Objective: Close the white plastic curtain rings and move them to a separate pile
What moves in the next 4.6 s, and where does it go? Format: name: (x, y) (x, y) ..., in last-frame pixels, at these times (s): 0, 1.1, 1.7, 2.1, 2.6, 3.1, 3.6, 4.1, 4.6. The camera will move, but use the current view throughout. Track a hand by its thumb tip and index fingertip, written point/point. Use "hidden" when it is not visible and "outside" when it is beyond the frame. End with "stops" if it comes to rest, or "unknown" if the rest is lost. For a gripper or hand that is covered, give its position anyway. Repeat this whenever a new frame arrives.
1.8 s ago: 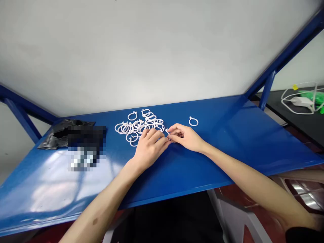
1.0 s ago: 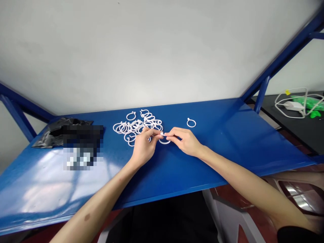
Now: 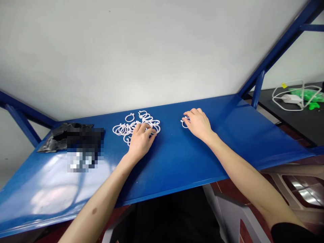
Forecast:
white plastic curtain ring: hidden (163, 133) (163, 140) (168, 136) (185, 126) (185, 126) (185, 126) (185, 126) hidden
white plastic curtain ring: hidden hidden hidden hidden (155, 129) (165, 131) (164, 135) (165, 141) (184, 126)
left hand: (155, 133)/(156, 133) (158, 132)/(157, 129) (160, 136)/(161, 138) (160, 134)/(160, 132) (154, 130)/(154, 126) (162, 136)/(165, 136) (160, 133)/(162, 136) (159, 137)/(162, 140) (154, 133)/(154, 131)
right hand: (184, 118)/(183, 115) (167, 132)/(165, 129) (164, 139)/(162, 140) (168, 130)/(167, 132) (183, 118)/(184, 117) (168, 129)/(167, 127) (167, 132)/(163, 133) (165, 139)/(162, 140) (183, 119)/(183, 119)

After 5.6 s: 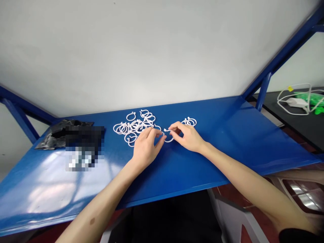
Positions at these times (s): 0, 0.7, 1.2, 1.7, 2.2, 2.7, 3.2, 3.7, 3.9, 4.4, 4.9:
white plastic curtain ring: (168, 136) (168, 140) (177, 129) (178, 126) stops
white plastic curtain ring: (156, 130) (156, 130) (156, 130) (160, 132) (164, 132) (166, 137) (166, 139) (165, 142) (166, 142) (186, 126) hidden
left hand: (164, 135)/(161, 136) (159, 137)/(164, 140) (162, 135)/(160, 131) (159, 135)/(159, 136) (165, 135)/(166, 134) (165, 133)/(165, 138) (163, 133)/(165, 135) (161, 136)/(165, 137) (161, 137)/(165, 137) (139, 124)/(141, 117) (142, 120)/(142, 120)
right hand: (171, 132)/(170, 131) (167, 138)/(165, 142) (175, 125)/(174, 126) (177, 125)/(175, 123) (168, 135)/(170, 138) (169, 132)/(167, 129) (167, 137)/(165, 138) (166, 141)/(163, 143) (166, 142)/(162, 144) (182, 117)/(181, 118) (181, 119)/(179, 115)

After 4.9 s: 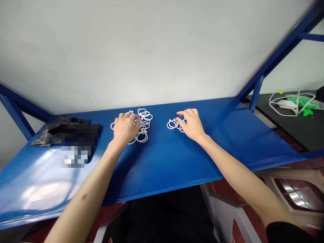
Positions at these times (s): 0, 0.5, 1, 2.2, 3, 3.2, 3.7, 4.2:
white plastic curtain ring: (142, 112) (143, 114) (145, 125) (161, 133) (158, 137) (158, 139) (178, 124) hidden
left hand: (140, 119)/(139, 119) (142, 117)/(144, 118) (144, 127)/(146, 126) (154, 133)/(157, 130) (155, 135)/(156, 132) (155, 138)/(156, 138) (149, 133)/(149, 126) (150, 133)/(152, 133)
right hand: (177, 118)/(175, 114) (175, 120)/(173, 118) (167, 129)/(164, 124) (163, 136)/(161, 132) (161, 138)/(158, 138) (161, 142)/(157, 143) (176, 120)/(174, 120) (167, 129)/(165, 124)

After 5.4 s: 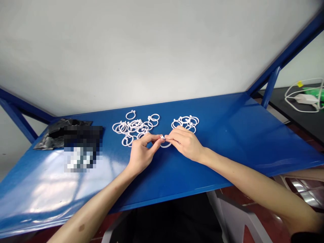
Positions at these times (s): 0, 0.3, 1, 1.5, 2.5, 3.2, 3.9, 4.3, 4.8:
white plastic curtain ring: (166, 142) (167, 141) (186, 124) hidden hidden hidden hidden hidden hidden
white plastic curtain ring: (155, 117) (155, 117) (156, 118) (167, 132) (173, 133) hidden hidden hidden hidden
white plastic curtain ring: (131, 115) (131, 115) (131, 115) (131, 115) (131, 115) (134, 108) (170, 127) (168, 132) (169, 138)
left hand: (163, 139)/(163, 139) (164, 139)/(165, 139) (157, 120)/(157, 121) (164, 139)/(167, 137) (156, 129)/(156, 128) (139, 108)/(136, 114) (167, 135)/(168, 136) (164, 130)/(165, 131) (165, 134)/(166, 138)
right hand: (167, 139)/(165, 142) (167, 139)/(164, 142) (184, 117)/(181, 112) (171, 130)/(168, 126) (174, 126)/(170, 127) (179, 121)/(175, 117) (170, 131)/(172, 131) (172, 132)/(169, 130) (171, 137)/(166, 139)

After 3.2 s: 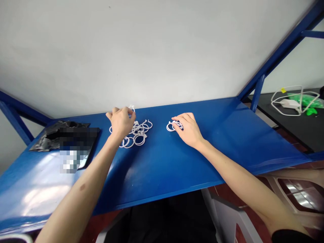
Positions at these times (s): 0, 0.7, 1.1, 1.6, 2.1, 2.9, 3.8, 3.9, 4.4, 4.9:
white plastic curtain ring: (131, 111) (164, 129) (162, 133) (163, 138) (180, 125) hidden hidden hidden hidden hidden
white plastic curtain ring: (147, 125) (147, 125) (147, 125) (147, 125) (148, 125) (165, 138) (163, 140) (163, 139) (180, 125) hidden
left hand: (136, 110)/(133, 116) (162, 136)/(163, 137) (159, 131)/(160, 132) (160, 135)/(161, 139) (149, 130)/(149, 129) (164, 133)/(162, 134) (160, 139)/(164, 140) (160, 139)/(164, 140) (137, 123)/(134, 122) (150, 126)/(149, 128)
right hand: (173, 123)/(170, 120) (165, 132)/(166, 132) (166, 133)/(164, 131) (165, 137)/(161, 140) (177, 120)/(175, 117) (166, 133)/(164, 135) (164, 139)/(165, 141) (163, 140)/(164, 141) (179, 119)/(176, 117) (166, 132)/(161, 126)

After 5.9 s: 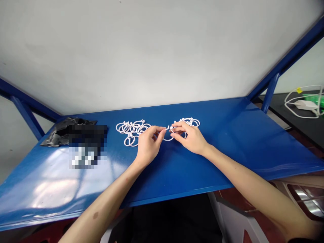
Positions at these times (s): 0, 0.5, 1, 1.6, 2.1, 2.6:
white plastic curtain ring: (168, 134) (172, 140) (187, 143) (187, 143) hidden hidden
tangled white plastic curtain rings: hidden hidden hidden (140, 129) (160, 135) (177, 140)
left hand: (165, 131)/(166, 131) (169, 137)/(169, 140) (152, 126)/(153, 127) (142, 128)/(142, 132) (155, 129)/(155, 133) (175, 146)/(173, 135)
right hand: (172, 135)/(171, 128) (173, 136)/(170, 138) (180, 126)/(175, 124) (178, 128)/(174, 123) (170, 136)/(165, 128) (175, 132)/(168, 132)

